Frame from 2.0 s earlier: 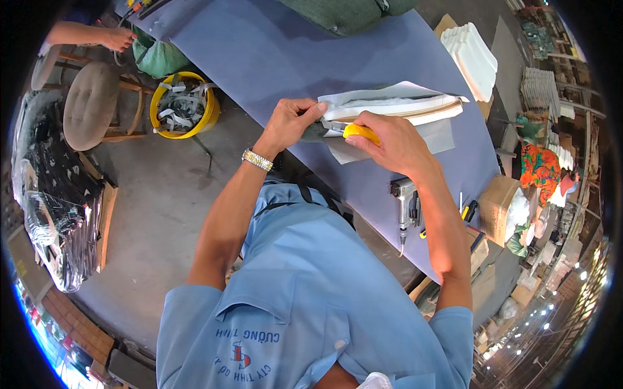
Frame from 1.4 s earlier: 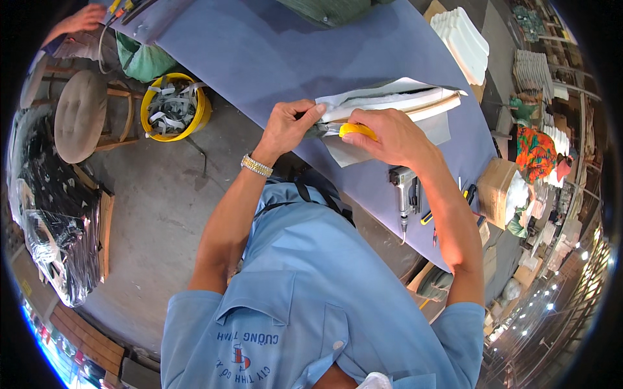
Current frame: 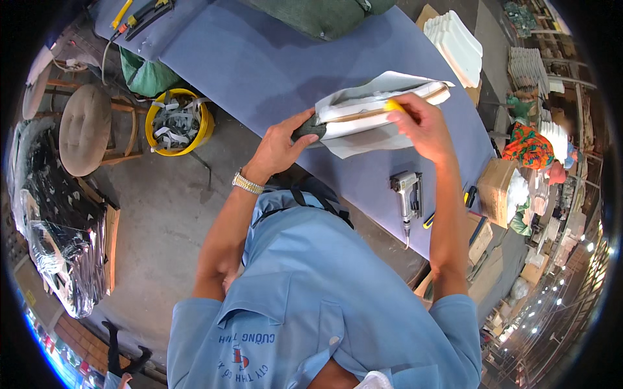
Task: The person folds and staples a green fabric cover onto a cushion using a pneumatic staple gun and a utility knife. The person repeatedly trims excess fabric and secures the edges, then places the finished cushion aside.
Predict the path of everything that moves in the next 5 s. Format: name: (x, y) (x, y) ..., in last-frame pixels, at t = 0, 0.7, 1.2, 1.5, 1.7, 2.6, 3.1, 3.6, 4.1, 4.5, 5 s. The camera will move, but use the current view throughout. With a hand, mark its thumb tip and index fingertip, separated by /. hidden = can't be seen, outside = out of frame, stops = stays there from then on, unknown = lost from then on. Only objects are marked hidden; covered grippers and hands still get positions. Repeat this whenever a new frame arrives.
padded cushion with partly attached green fabric cover: (378, 113) (376, 112) (380, 114) (379, 122) (381, 129) (375, 122) (379, 126) (383, 139) (381, 135) (380, 123) (379, 118)
yellow utility knife: (394, 106) (424, 186) stops
left hand: (316, 137)/(311, 109) (314, 138)/(311, 109) (315, 138)/(309, 112) (315, 147)/(309, 121) (313, 153)/(307, 127) (308, 148)/(299, 126) (307, 154)/(301, 130) (305, 180)/(299, 151) (313, 172)/(299, 141) (315, 151)/(304, 122) (314, 141)/(305, 114)
right hand: (389, 112)/(386, 107) (407, 115)/(409, 98) (324, 122)/(315, 114) (318, 129)/(318, 122) (311, 136)/(312, 128) (307, 132)/(308, 123) (314, 134)/(308, 126) (312, 153)/(305, 148) (320, 149)/(308, 144) (318, 127)/(309, 123) (316, 120)/(319, 117)

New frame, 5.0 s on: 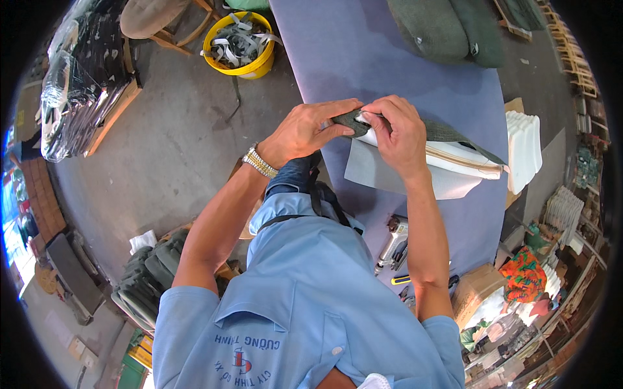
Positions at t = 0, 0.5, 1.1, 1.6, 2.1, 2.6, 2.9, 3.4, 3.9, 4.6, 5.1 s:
padded cushion with partly attached green fabric cover: (424, 154) (426, 149) (425, 147) (421, 147) (422, 155) (424, 165) (415, 172) (415, 165) (410, 174) (440, 184) (397, 189)
left hand: (348, 133)/(356, 103) (344, 130)/(352, 100) (345, 133)/(352, 111) (342, 142)/(350, 124) (343, 152)/(354, 116) (353, 158)/(359, 120) (359, 157)/(364, 122) (359, 158)/(366, 122) (352, 172)/(364, 137) (349, 174)/(359, 141) (323, 185)/(311, 162)
right hand: (364, 113)/(368, 113) (359, 109)/(363, 105) (363, 121)/(364, 117) (362, 135)/(357, 127) (363, 147)/(355, 136) (362, 131)/(365, 125) (412, 136)/(409, 126) (513, 169)/(511, 165) (536, 158)/(525, 145) (538, 192)/(525, 182) (475, 179)/(483, 168)

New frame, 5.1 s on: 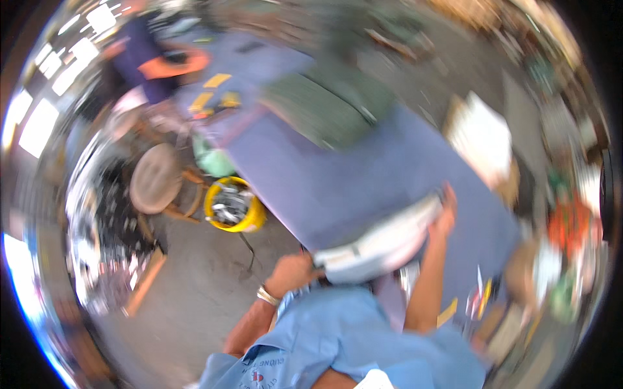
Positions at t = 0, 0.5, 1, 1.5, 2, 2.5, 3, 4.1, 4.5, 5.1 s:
padded cushion with partly attached green fabric cover: (378, 248) (391, 241) (389, 234) (401, 226) (411, 201) (406, 199) (404, 204) (415, 208) (414, 201) (415, 199)
silver pneumatic staple gun: (412, 286) (412, 286) (412, 286) (412, 286) (412, 286) (412, 286) (412, 286) (467, 240) (458, 200) (458, 195)
left hand: (321, 273)/(307, 262) (353, 270)/(354, 240) (432, 183)/(425, 190) (425, 175)/(425, 180) (416, 168)/(421, 177) (411, 170)/(414, 182) (434, 177)/(438, 174) (438, 198)/(444, 178) (433, 196)/(442, 176) (433, 196)/(442, 174)
right hand: (436, 196)/(438, 183) (426, 209)/(438, 199) (440, 189)/(439, 190) (442, 186)/(436, 188) (435, 181)/(431, 183) (428, 183)/(425, 187) (434, 190)/(430, 193) (448, 245)/(462, 230) (451, 212)/(455, 186) (455, 208)/(450, 180)

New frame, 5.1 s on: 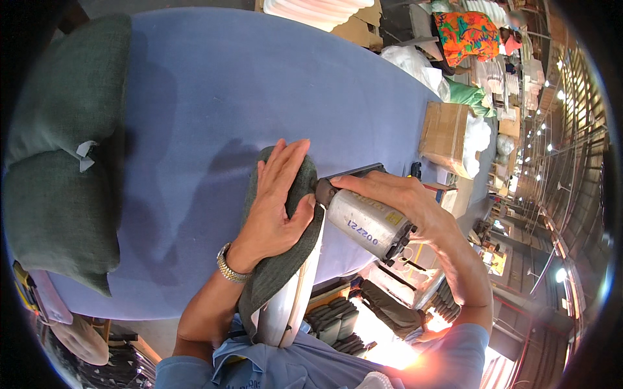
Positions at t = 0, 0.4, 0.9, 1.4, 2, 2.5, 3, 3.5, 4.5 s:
padded cushion with partly attached green fabric cover: (286, 253) (287, 253) (283, 245) (286, 247) (281, 249) (298, 266) (284, 256) (281, 261) (282, 252)
yellow utility knife: (351, 224) (351, 224) (351, 224) (351, 224) (351, 224) (351, 224) (351, 224) (339, 211) (367, 239)
silver pneumatic staple gun: (366, 220) (371, 219) (368, 214) (366, 215) (354, 213) (326, 243) (325, 256) stops
left hand: (306, 200)/(305, 143) (309, 200)/(310, 144) (307, 162)/(319, 148) (327, 143)/(309, 167) (324, 133)/(304, 159) (318, 192)/(324, 150) (267, 166)/(265, 163) (272, 178)/(272, 171) (264, 163)/(262, 158)
right hand: (367, 241)/(337, 178) (367, 243)/(344, 179) (364, 241)/(336, 173) (365, 237)/(334, 170) (344, 235)/(330, 169) (315, 255)/(328, 230) (323, 230)/(324, 220) (341, 218)/(351, 206) (380, 227)/(361, 198)

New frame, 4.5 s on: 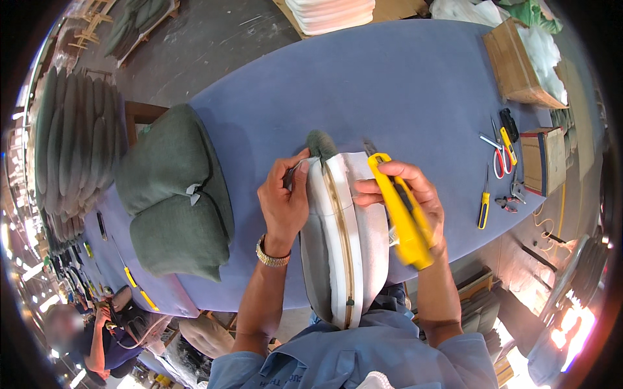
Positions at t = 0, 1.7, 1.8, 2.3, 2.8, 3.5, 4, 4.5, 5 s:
yellow utility knife: (397, 206) (364, 205) (364, 204) (361, 206) (358, 213) (364, 212) (360, 206) (385, 215) (426, 180)
left hand: (304, 163)/(304, 160) (302, 175)/(301, 171) (302, 173)/(302, 169) (309, 169)/(303, 165) (307, 175)/(301, 163) (300, 164)/(297, 166) (300, 163)/(298, 162) (310, 163)/(302, 151) (265, 117)/(303, 121)
right hand: (402, 190)/(379, 166) (348, 197)/(346, 168) (348, 195)/(344, 167) (346, 195)/(341, 172) (343, 202)/(341, 178) (348, 201)/(345, 176) (342, 193)/(339, 170) (369, 197)/(371, 175) (425, 194)/(438, 172)

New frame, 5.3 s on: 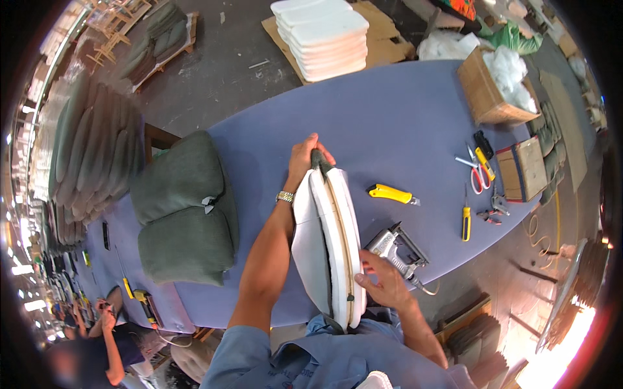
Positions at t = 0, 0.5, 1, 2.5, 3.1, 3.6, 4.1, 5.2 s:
padded cushion with partly attached green fabric cover: (331, 239) (308, 291) (322, 276) (326, 292) (317, 285) (327, 279) (329, 288) (321, 289)
silver pneumatic staple gun: (397, 253) (397, 253) (397, 253) (397, 253) (397, 253) (403, 243) (430, 272) (362, 314)
left hand: (312, 132)/(327, 157) (193, 262)/(234, 255) (292, 325)/(298, 310) (337, 311)/(316, 306) (325, 312)/(307, 304) (325, 313)/(309, 305) (336, 312)/(319, 305) (334, 314)/(315, 306)
right hand: (356, 278)/(360, 253) (347, 297)/(350, 265) (346, 203)/(322, 212) (325, 312)/(337, 305) (324, 314)/(327, 309) (398, 257)/(397, 233) (428, 288)/(427, 270) (365, 322)/(354, 311)

